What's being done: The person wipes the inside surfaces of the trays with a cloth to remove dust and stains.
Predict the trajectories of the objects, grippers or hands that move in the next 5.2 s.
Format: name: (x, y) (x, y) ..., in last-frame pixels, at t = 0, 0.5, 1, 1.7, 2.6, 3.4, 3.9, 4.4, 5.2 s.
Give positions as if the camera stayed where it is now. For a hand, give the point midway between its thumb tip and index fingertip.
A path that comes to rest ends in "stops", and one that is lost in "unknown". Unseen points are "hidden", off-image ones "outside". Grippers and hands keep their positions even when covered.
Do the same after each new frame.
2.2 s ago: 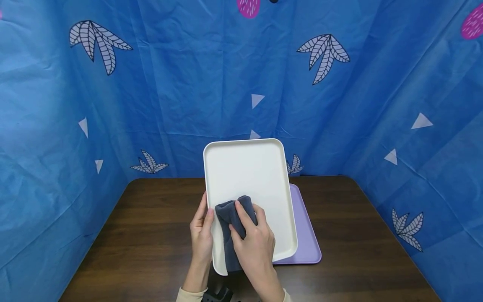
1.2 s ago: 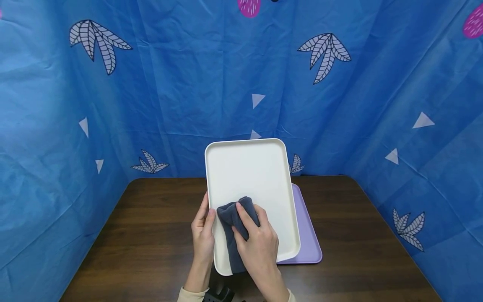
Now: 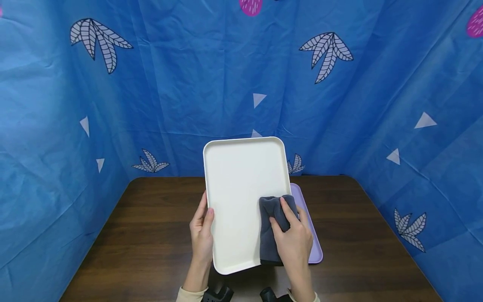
dark gray cloth: (276, 227) (275, 228) (261, 230) (235, 235) (253, 233) (278, 231) (278, 231) (267, 234) (238, 238)
right hand: (276, 210) (275, 211) (260, 214) (230, 224) (251, 221) (279, 214) (278, 214) (267, 217) (235, 225)

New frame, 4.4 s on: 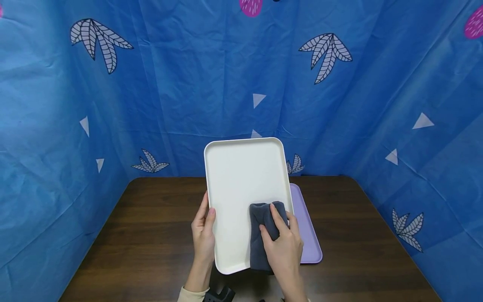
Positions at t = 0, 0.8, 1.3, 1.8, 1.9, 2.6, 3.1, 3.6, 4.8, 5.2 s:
dark gray cloth: (266, 233) (238, 237) (234, 240) (246, 238) (249, 237) (279, 234) (279, 235) (269, 237) (238, 246) (250, 242)
right hand: (266, 217) (235, 225) (228, 230) (241, 227) (245, 226) (278, 218) (280, 218) (269, 221) (231, 236) (245, 230)

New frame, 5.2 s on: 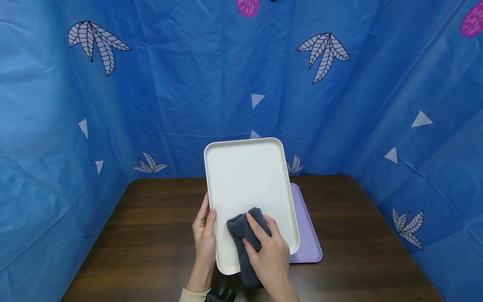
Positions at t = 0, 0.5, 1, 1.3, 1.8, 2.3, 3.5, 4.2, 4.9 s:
dark gray cloth: (249, 242) (272, 240) (279, 238) (277, 239) (266, 241) (249, 244) (251, 246) (272, 242) (278, 242)
right hand: (244, 230) (271, 223) (279, 222) (278, 222) (265, 226) (243, 232) (245, 235) (270, 226) (278, 226)

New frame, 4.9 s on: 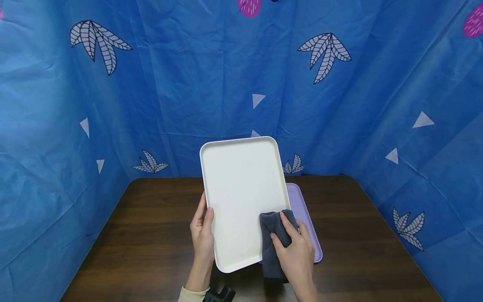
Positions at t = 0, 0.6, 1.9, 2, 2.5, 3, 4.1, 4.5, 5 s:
dark gray cloth: (278, 242) (266, 246) (241, 255) (243, 255) (263, 251) (278, 248) (268, 251) (255, 255) (244, 259)
right hand: (278, 226) (265, 229) (232, 246) (235, 246) (256, 239) (276, 232) (266, 234) (252, 239) (238, 247)

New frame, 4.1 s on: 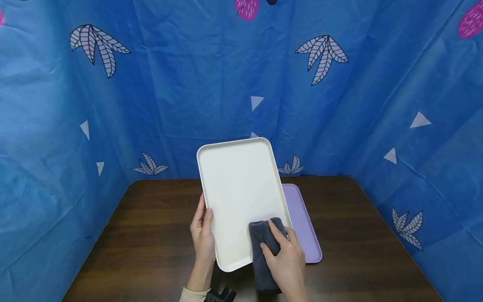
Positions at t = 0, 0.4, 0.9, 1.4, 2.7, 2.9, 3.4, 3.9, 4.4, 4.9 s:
white rectangular tray: (244, 200) (244, 200) (244, 201) (244, 201) (242, 199) (243, 199) (245, 200) (240, 200) (218, 202) (209, 218)
dark gray cloth: (268, 252) (255, 256) (243, 260) (239, 263) (265, 259) (276, 257) (288, 252) (301, 241) (331, 228) (338, 229)
left hand: (205, 201) (205, 202) (204, 202) (204, 202) (203, 201) (203, 201) (205, 202) (199, 200) (177, 197) (172, 208)
right hand: (266, 235) (251, 240) (238, 248) (230, 255) (260, 245) (271, 241) (286, 237) (299, 227) (332, 212) (337, 215)

